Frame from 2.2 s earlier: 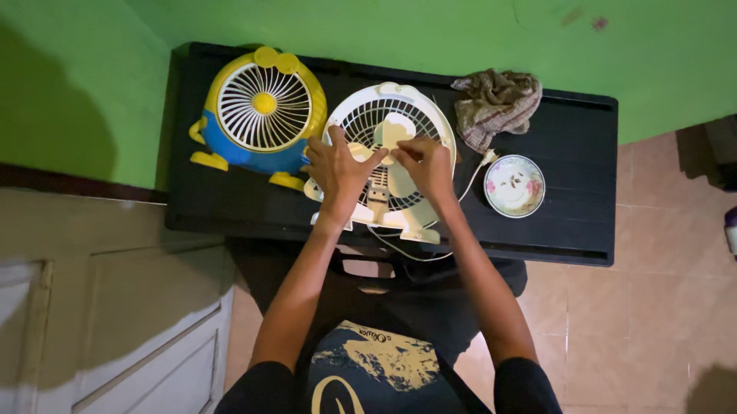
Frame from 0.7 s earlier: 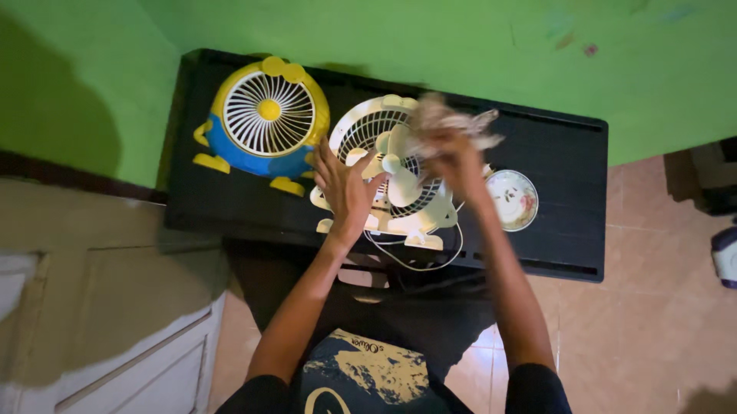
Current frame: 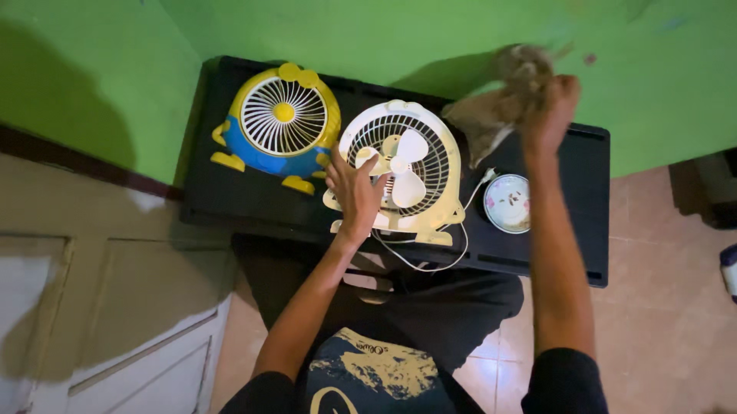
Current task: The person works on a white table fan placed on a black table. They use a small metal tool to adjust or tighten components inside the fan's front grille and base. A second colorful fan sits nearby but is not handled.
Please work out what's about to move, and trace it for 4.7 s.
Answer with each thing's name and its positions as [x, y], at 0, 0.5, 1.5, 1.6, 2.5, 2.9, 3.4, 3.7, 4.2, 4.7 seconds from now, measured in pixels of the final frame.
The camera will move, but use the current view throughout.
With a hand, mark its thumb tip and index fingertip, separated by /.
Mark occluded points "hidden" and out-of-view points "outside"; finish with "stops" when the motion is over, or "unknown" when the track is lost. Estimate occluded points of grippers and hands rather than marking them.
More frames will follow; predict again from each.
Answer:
checkered cloth rag: [504, 101] [521, 123] stops
left hand: [391, 178]/[374, 158] [392, 182]/[378, 153] [399, 189]/[393, 168] [400, 189]/[396, 166] [381, 185]/[350, 135] [379, 180]/[358, 142] [386, 184]/[365, 152] [384, 184]/[364, 152] [383, 183]/[361, 150] [383, 183]/[371, 161]
right hand: [536, 94]/[541, 74] [407, 172]/[413, 163] [417, 165]/[412, 144] [418, 165]/[406, 140] [412, 176]/[413, 153] [418, 182]/[430, 183] [417, 169]/[423, 160] [413, 177]/[416, 144] [413, 177]/[429, 185] [413, 176]/[414, 154]

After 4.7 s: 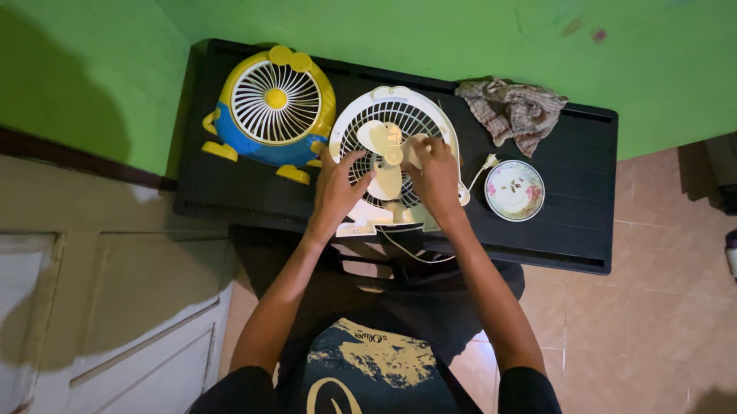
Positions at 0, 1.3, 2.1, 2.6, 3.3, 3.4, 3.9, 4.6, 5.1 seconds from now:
white table fan body: [394, 155] [393, 157] [382, 157] [371, 155] [372, 150] stops
yellow and blue fan cover: [275, 108] [275, 108] [275, 108] [275, 108] [275, 108] [275, 108] [275, 108] [274, 117] [239, 118]
wooden-handled screwdriver: hidden hidden [462, 133] [462, 133] [462, 133] [466, 132] [477, 131] stops
left hand: [374, 174]/[361, 152] [378, 176]/[353, 146] [328, 171]/[326, 168] [328, 189]/[328, 186] [346, 196]/[341, 186] [347, 196]/[343, 188] [272, 135]/[259, 133] [249, 120]/[223, 121] [197, 127]/[192, 117]
right hand: [405, 167]/[405, 144] [388, 156]/[390, 128] [459, 205]/[451, 195] [420, 229]/[419, 207] [450, 159]/[453, 154] [454, 145]/[456, 137] [486, 139]/[493, 130] [469, 166]/[478, 151] [468, 171]/[474, 156]

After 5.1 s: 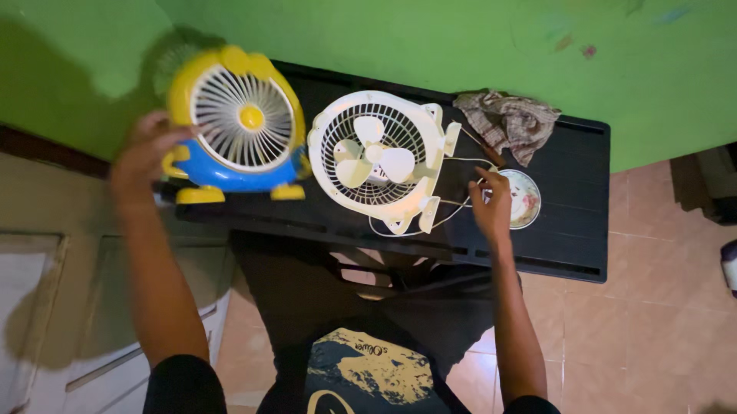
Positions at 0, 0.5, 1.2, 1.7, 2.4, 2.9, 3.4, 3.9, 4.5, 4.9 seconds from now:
yellow and blue fan cover: [242, 124] [308, 63] [393, 143] [384, 144] [381, 151] [379, 151] [383, 155] stops
left hand: [198, 131]/[192, 121] [267, 126]/[249, 97] [324, 120]/[320, 100] [320, 124]/[317, 109] [319, 130]/[318, 118] [329, 142]/[316, 115] [337, 154]/[322, 121] [335, 158]/[317, 125] [336, 157]/[316, 124] [334, 146]/[316, 116]
right hand: [472, 184]/[478, 168] [431, 187]/[427, 167] [446, 171]/[448, 151] [438, 167]/[452, 159] [433, 170]/[442, 161] [426, 181]/[443, 164] [434, 201]/[443, 179] [431, 217]/[435, 197] [436, 218]/[439, 195] [436, 216]/[434, 199]

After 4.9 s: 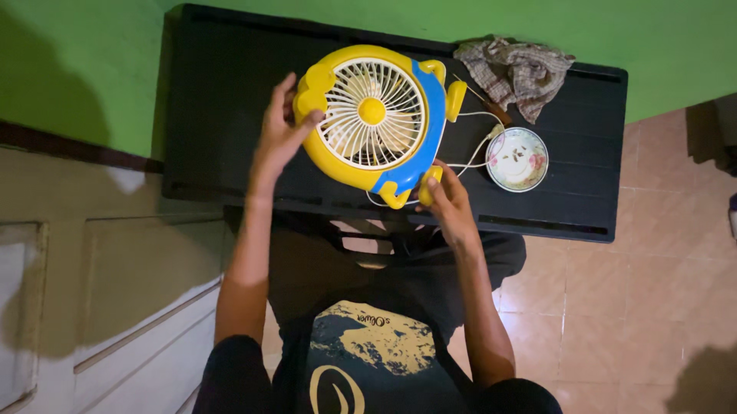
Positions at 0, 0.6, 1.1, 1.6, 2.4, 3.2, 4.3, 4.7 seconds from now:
white table fan body: [372, 121] [370, 125] [371, 125] [369, 127] [374, 128] [373, 133] [364, 133] [362, 133]
left hand: [318, 110]/[298, 79] [301, 49]/[319, 64] [301, 98]/[301, 76] [276, 89]/[301, 97] [297, 129]/[297, 114] [321, 121]/[304, 92] [311, 121]/[312, 105] [308, 122]/[305, 101]
right hand: [431, 179]/[429, 161] [451, 98]/[461, 83] [457, 90]/[463, 75] [455, 87]/[461, 76] [461, 82]/[461, 69] [462, 76]/[455, 79] [463, 82]/[438, 88] [460, 86]/[437, 89]

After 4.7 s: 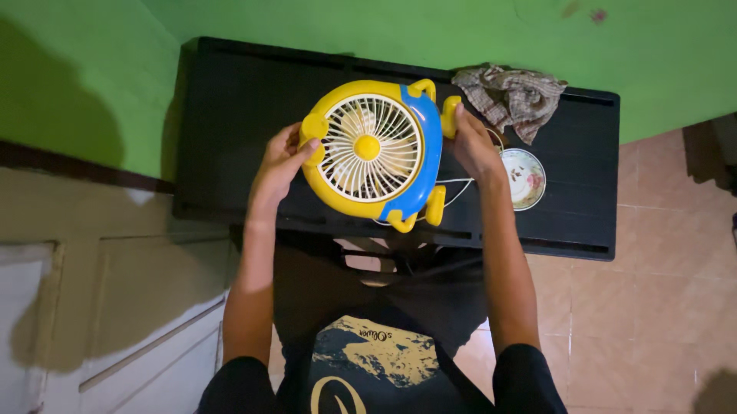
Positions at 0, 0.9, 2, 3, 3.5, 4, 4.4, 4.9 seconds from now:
white table fan body: [368, 152] [372, 148] [404, 56] [378, 157] [379, 152] [379, 144] stops
yellow and blue fan cover: [371, 149] [373, 146] [404, 103] hidden hidden hidden hidden hidden
left hand: [318, 142]/[314, 123] [323, 136]/[319, 121] [342, 122]/[315, 80] [321, 128]/[312, 122] [325, 126]/[324, 120] [331, 143]/[332, 122] [317, 135]/[318, 126] [317, 138]/[327, 141]
right hand: [461, 108]/[439, 111] [432, 186]/[441, 168] [473, 125]/[475, 111] [434, 191]/[436, 180] [434, 183]/[432, 172] [434, 171]/[440, 154] [442, 178]/[435, 166] [419, 182]/[429, 163]

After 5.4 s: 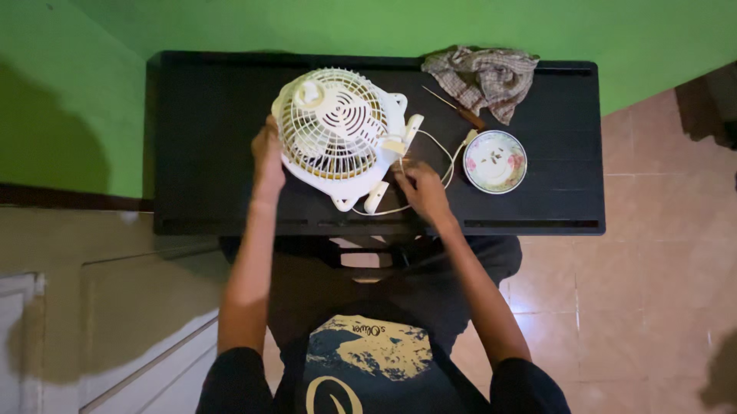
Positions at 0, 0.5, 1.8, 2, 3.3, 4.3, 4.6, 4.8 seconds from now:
wooden-handled screwdriver: [459, 110] [453, 107] [487, 147] [492, 156] [493, 160] [411, 189] [388, 198] [388, 196]
left hand: [270, 118]/[288, 121] [276, 148]/[284, 142] [300, 186]/[298, 181] [303, 184]/[300, 179] [303, 182]/[300, 179] [344, 195]/[333, 188] [371, 195]/[349, 184] [370, 195]/[351, 183]
right hand: [400, 173]/[402, 166] [456, 116]/[464, 101] [492, 163]/[500, 161] [494, 164]/[500, 164] [491, 161]/[494, 154] [410, 187]/[411, 183] [388, 195]/[389, 187] [387, 194]/[388, 187]

